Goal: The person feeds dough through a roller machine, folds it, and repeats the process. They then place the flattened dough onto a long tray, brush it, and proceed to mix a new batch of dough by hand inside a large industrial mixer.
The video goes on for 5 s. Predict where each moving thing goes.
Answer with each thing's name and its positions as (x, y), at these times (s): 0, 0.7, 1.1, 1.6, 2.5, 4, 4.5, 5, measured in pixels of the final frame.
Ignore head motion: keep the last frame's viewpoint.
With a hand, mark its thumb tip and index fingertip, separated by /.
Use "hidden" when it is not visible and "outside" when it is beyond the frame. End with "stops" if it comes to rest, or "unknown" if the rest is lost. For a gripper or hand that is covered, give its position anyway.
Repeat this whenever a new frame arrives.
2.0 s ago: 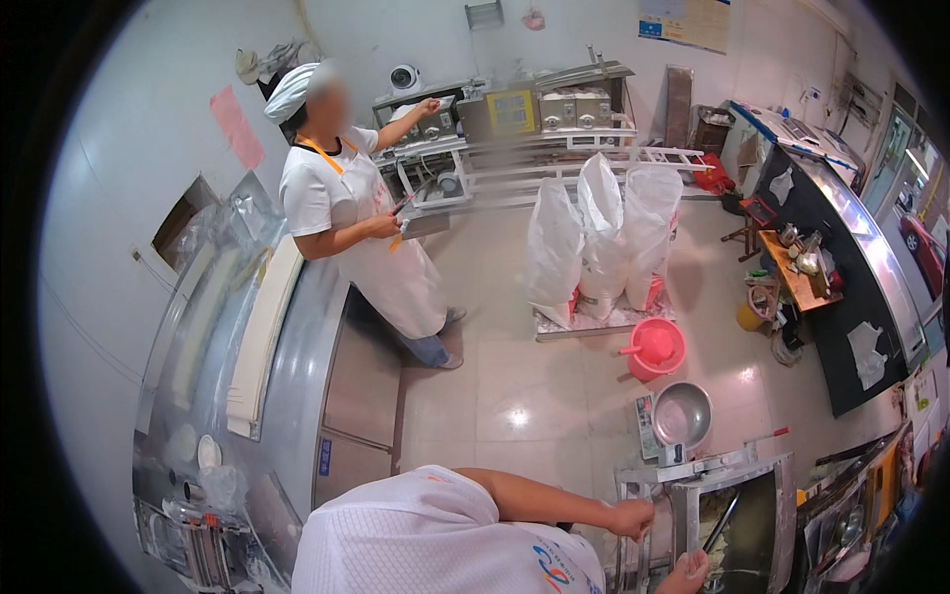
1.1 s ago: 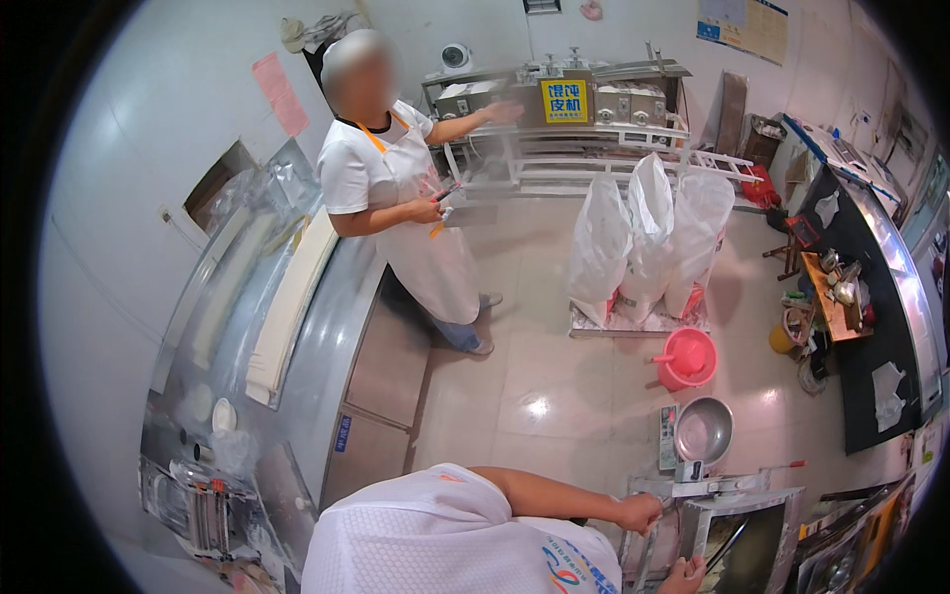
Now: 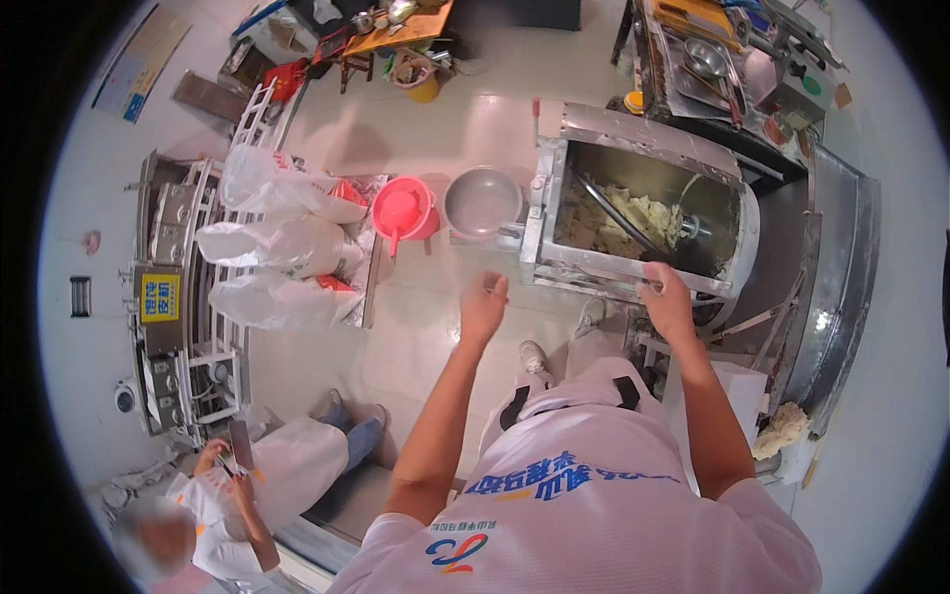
lump of pale dough: hidden hidden hidden (632, 238) (631, 238) (659, 199) (723, 199) (840, 361)
left hand: (505, 280)/(500, 281) (558, 177)/(552, 174) (560, 173)/(552, 171) (557, 172)/(549, 172) (556, 176)/(548, 174) (564, 168)/(554, 166) (554, 176)/(540, 172) (544, 178)/(535, 171)
right hand: (643, 287)/(648, 268) (633, 217)/(645, 193) (627, 222)/(638, 202) (649, 206)/(662, 193) (640, 225)/(642, 214) (663, 215)/(674, 196) (715, 228)/(731, 204) (839, 377)/(831, 377)

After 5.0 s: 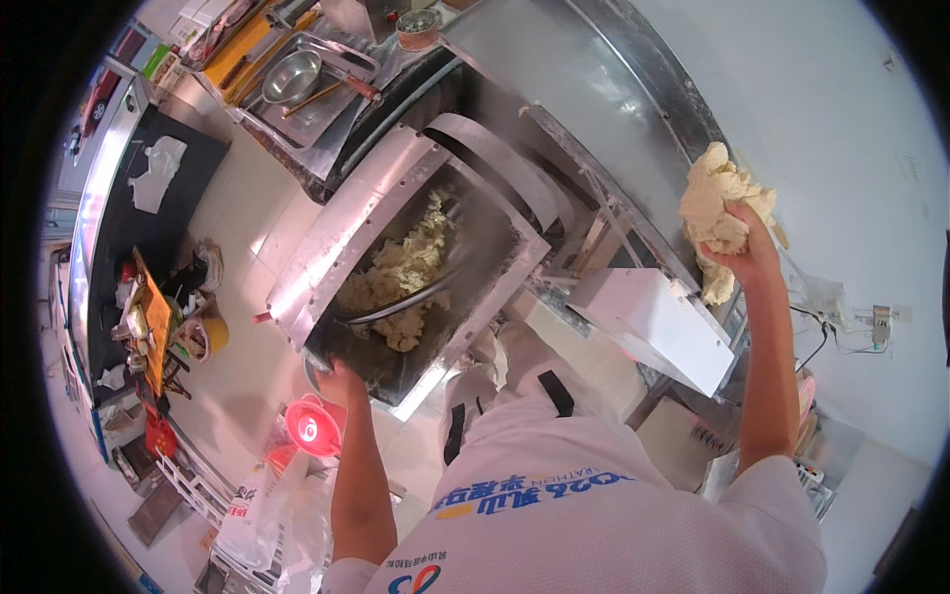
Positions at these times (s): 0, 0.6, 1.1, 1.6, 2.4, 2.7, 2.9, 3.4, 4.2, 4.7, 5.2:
lump of pale dough: (717, 203) (702, 218) (702, 218) (702, 218) (702, 218) (702, 218) (702, 218) (702, 218) (702, 218) (702, 218) hidden
lump of pale dough: hidden hidden hidden hidden (426, 281) (432, 278) (429, 279) (432, 286) (419, 251) (409, 277) (725, 155)
right hand: (730, 211)/(719, 201) (506, 279)/(494, 255) (414, 275)/(399, 245) (406, 275)/(399, 250) (414, 282)/(410, 271) (424, 266)/(419, 254) (406, 271)/(396, 253) (405, 275)/(393, 258) (427, 246)/(421, 235) (433, 275)/(410, 260) (742, 171)/(708, 139)

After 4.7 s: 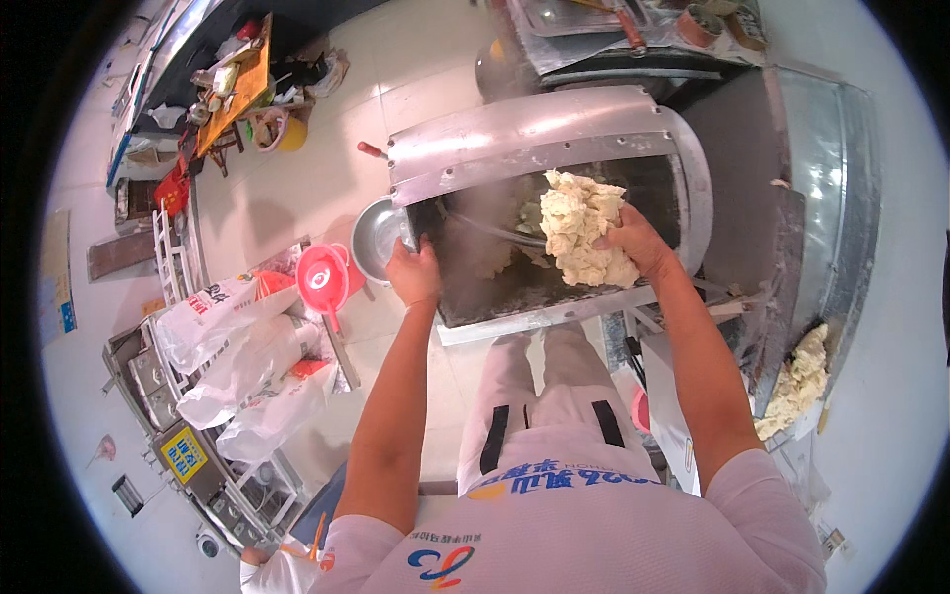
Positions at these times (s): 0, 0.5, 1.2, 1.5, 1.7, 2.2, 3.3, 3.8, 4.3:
lump of pale dough: (585, 229) (871, 343) (798, 330) hidden hidden hidden hidden hidden hidden
lump of pale dough: hidden hidden hidden hidden hidden hidden (569, 222) (594, 215) (846, 289)
right hand: (599, 243)/(579, 211) (871, 363)/(864, 319) (637, 280)/(632, 264) (529, 221)/(534, 198) (524, 249)/(528, 233) (548, 238)/(548, 218) (551, 210)/(557, 186) (595, 228)/(597, 189) (845, 313)/(857, 276)

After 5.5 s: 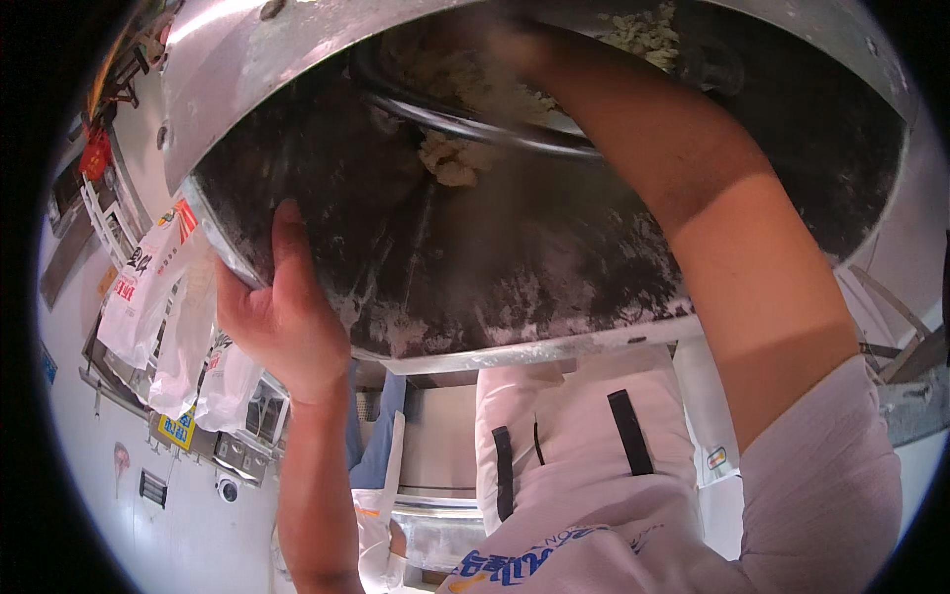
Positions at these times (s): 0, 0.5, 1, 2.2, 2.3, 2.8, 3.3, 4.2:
left hand: (286, 209)/(272, 190) (281, 219)/(269, 201) (281, 217)/(263, 202) (287, 216)/(269, 205) stops

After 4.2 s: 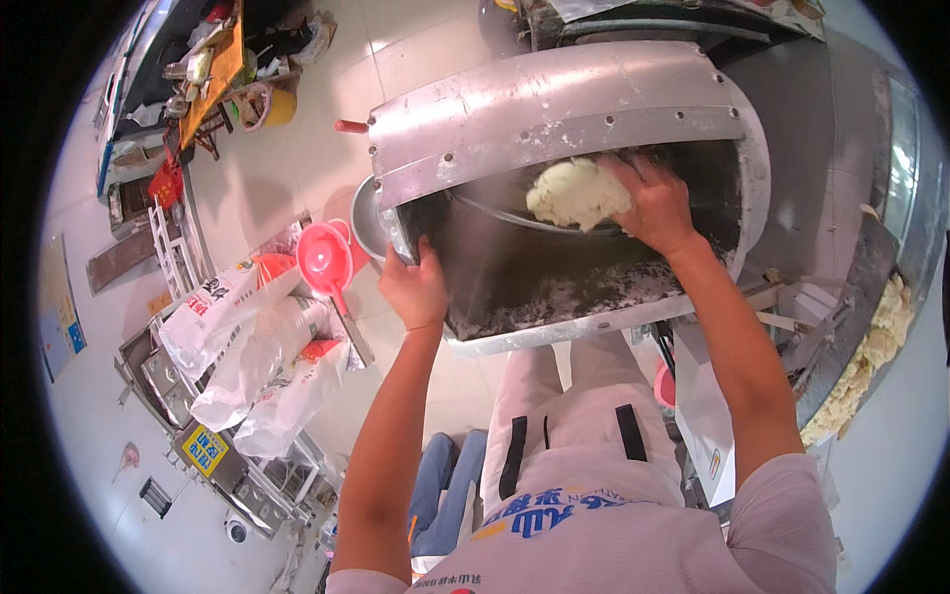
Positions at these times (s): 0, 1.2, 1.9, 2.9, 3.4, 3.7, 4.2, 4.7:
lump of pale dough: (577, 193) hidden (889, 296) (902, 276) hidden hidden hidden hidden

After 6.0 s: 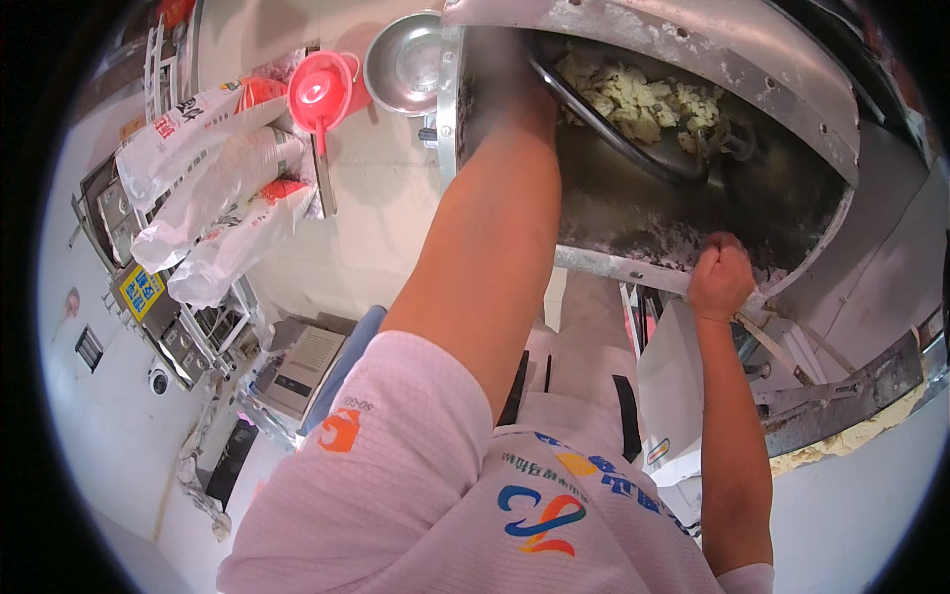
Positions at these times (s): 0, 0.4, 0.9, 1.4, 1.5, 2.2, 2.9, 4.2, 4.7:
left hand: (523, 40)/(517, 38) (521, 88)/(516, 83) (519, 69)/(525, 68) (569, 108)/(566, 105) (589, 87)/(582, 75) (639, 126)/(646, 93) (644, 128)/(673, 90) (561, 161)/(558, 157) (554, 160)/(545, 168)

